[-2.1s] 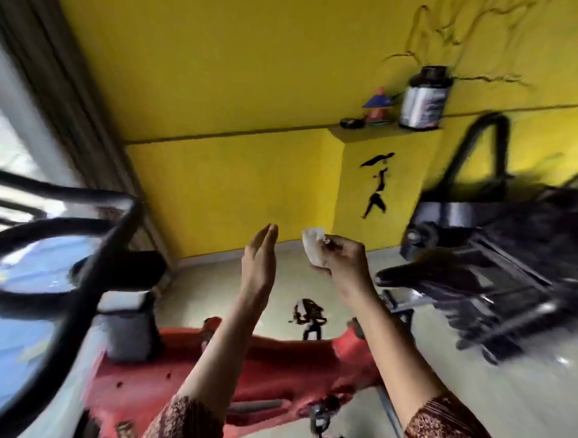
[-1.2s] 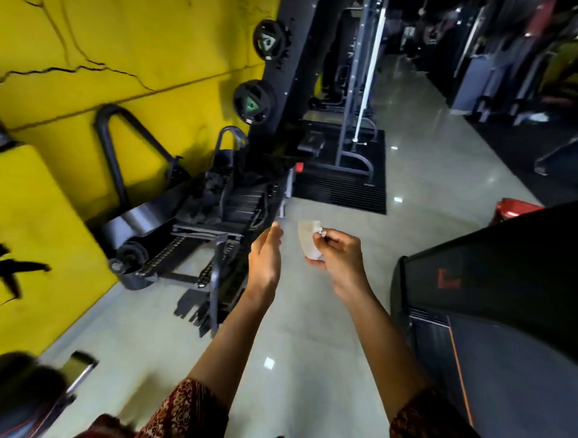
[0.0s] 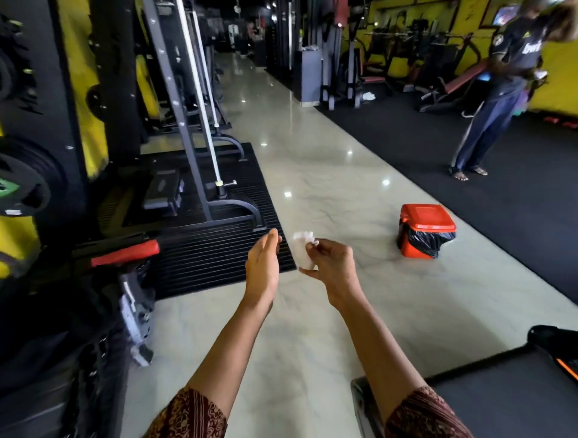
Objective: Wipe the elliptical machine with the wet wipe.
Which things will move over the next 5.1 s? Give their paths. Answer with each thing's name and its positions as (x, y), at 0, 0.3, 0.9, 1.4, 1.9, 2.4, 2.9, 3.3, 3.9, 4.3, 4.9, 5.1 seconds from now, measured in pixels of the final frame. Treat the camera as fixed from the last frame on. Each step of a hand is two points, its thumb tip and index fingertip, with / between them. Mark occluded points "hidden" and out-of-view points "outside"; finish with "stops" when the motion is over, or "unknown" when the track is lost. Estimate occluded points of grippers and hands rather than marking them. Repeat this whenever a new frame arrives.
white wet wipe: (304, 247) (339, 205) (429, 167) (526, 147) outside outside outside outside outside hidden hidden hidden
left hand: (276, 231)/(288, 233) (316, 188)/(324, 193) (422, 148)/(427, 149) (520, 136)/(526, 143) outside outside outside outside outside unknown
right hand: (306, 250)/(303, 254) (344, 204)/(341, 205) (434, 167)/(430, 166) (529, 149)/(526, 146) outside outside outside outside outside unknown

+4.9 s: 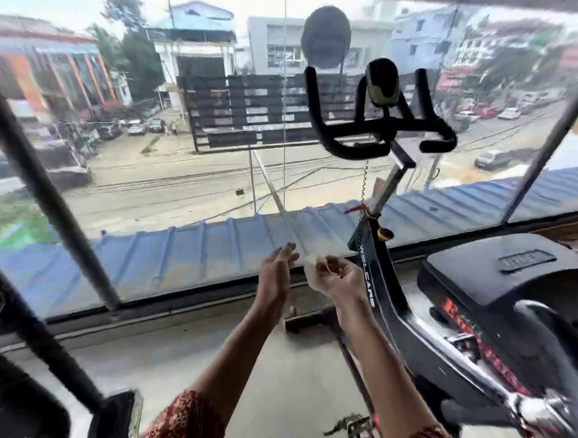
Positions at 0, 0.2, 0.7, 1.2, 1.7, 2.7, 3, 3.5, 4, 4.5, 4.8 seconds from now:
white wet wipe: (315, 272) (319, 208) (317, 77) (307, 91) (311, 88) (325, 138) (339, 145) (332, 145) (361, 144) (374, 147) (381, 148)
left hand: (288, 235)/(300, 235) (288, 183)/(298, 182) (295, 97)/(299, 93) (303, 78)/(307, 67) (301, 73)/(307, 67) (318, 127)/(326, 122) (325, 135)/(334, 132) (326, 133)/(334, 132) (330, 136)/(336, 133) stops
right hand: (311, 260)/(316, 253) (318, 203)/(319, 195) (319, 78)/(319, 73) (307, 102)/(306, 89) (306, 100)/(306, 91) (321, 146)/(330, 135) (334, 143)/(341, 144) (331, 142)/(335, 141) (358, 139)/(356, 147) (364, 142)/(356, 151) (378, 143)/(376, 146)

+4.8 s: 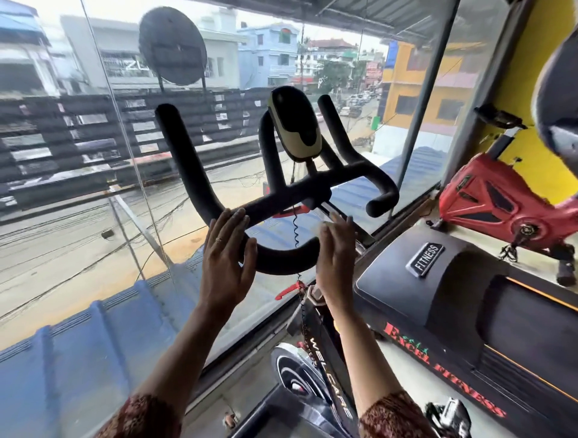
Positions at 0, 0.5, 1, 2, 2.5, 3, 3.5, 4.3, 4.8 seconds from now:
white wet wipe: (329, 230) (343, 226) (317, 255) (220, 248) (189, 165) (180, 132) (183, 140) (267, 195) (315, 227)
left hand: (250, 236)/(247, 217) (252, 236)/(248, 217) (245, 235)/(244, 214) (198, 178)/(197, 149) (163, 132)/(162, 106) (155, 118)/(170, 100) (163, 132)/(171, 108) (241, 232)/(245, 216) (242, 230)/(248, 215)
right hand: (327, 227)/(319, 224) (342, 232)/(354, 225) (305, 252)/(310, 236) (235, 249)/(233, 222) (192, 170)/(198, 143) (176, 138)/(183, 149) (172, 139)/(189, 139) (268, 241)/(270, 240) (308, 227)/(301, 231)

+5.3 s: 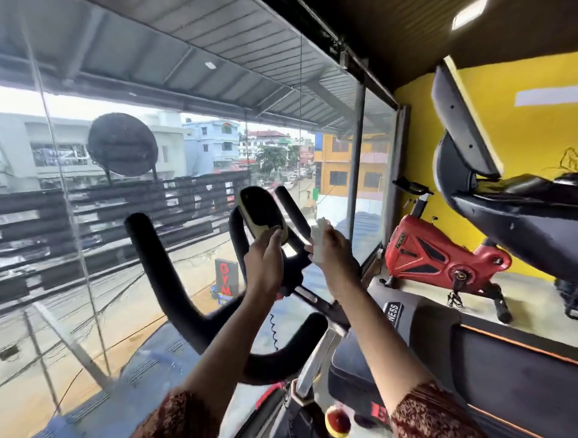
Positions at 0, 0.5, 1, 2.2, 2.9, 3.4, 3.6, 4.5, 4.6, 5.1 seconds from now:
white wet wipe: (319, 239) (317, 193) (301, 177) (298, 191) (280, 188) (297, 192) (284, 194) (343, 252) (352, 264) (339, 280)
left hand: (278, 229)/(288, 228) (301, 183)/(293, 182) (291, 191)/(284, 194) (277, 194)/(279, 191) (277, 195)/(280, 194) (282, 200)/(282, 201) (284, 201)/(280, 201) (342, 253)/(334, 244) (346, 262)/(343, 260) (363, 280)/(351, 266)
right hand: (323, 221)/(309, 226) (320, 184)/(311, 190) (301, 173)/(299, 181) (293, 185)/(291, 198) (284, 188)/(281, 180) (297, 188)/(292, 181) (286, 192)/(279, 197) (348, 252)/(340, 254) (355, 263)/(344, 256) (347, 271)/(336, 277)

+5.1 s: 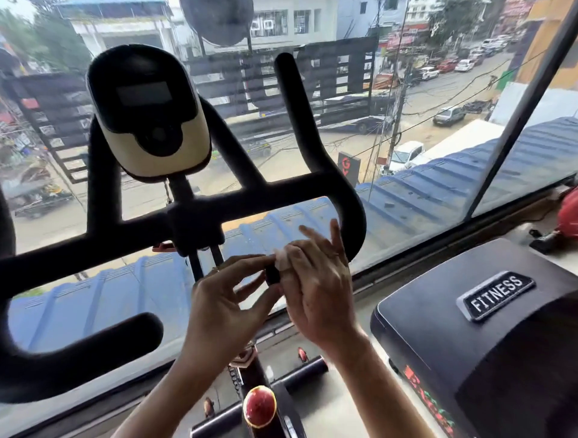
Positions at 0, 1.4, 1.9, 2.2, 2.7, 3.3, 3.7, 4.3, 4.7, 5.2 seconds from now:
white wet wipe: (282, 261) (348, 225) (334, 183) (338, 171) hidden hidden hidden (294, 246) (349, 230) (288, 350)
left hand: (295, 289)/(287, 253) (308, 262)/(311, 253) (318, 214)/(310, 197) (279, 157)/(263, 127) (259, 134)/(241, 83) (256, 132)/(241, 86) (261, 174)/(247, 160) (305, 227)/(316, 222) (284, 259)/(298, 249) (204, 307)/(253, 307)
right hand: (296, 252)/(290, 251) (353, 215)/(341, 212) (335, 192)/(331, 160) (340, 188)/(327, 187) (281, 103)/(278, 95) (275, 114)/(279, 114) (304, 168)/(299, 172) (313, 254)/(295, 241) (341, 239)/(345, 216) (283, 366)/(300, 315)

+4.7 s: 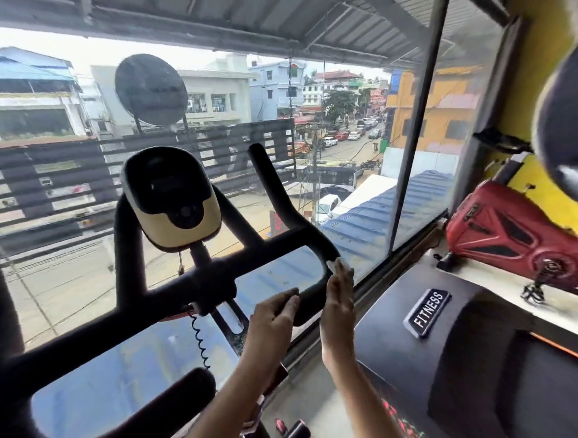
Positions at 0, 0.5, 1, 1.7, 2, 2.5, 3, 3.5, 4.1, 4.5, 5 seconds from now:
white wet wipe: (336, 266) (328, 362) hidden hidden outside outside hidden hidden hidden hidden hidden
left hand: (295, 298)/(303, 288) (264, 340)/(296, 334) outside unknown
right hand: (332, 274)/(330, 257) (326, 377)/(331, 331) unknown

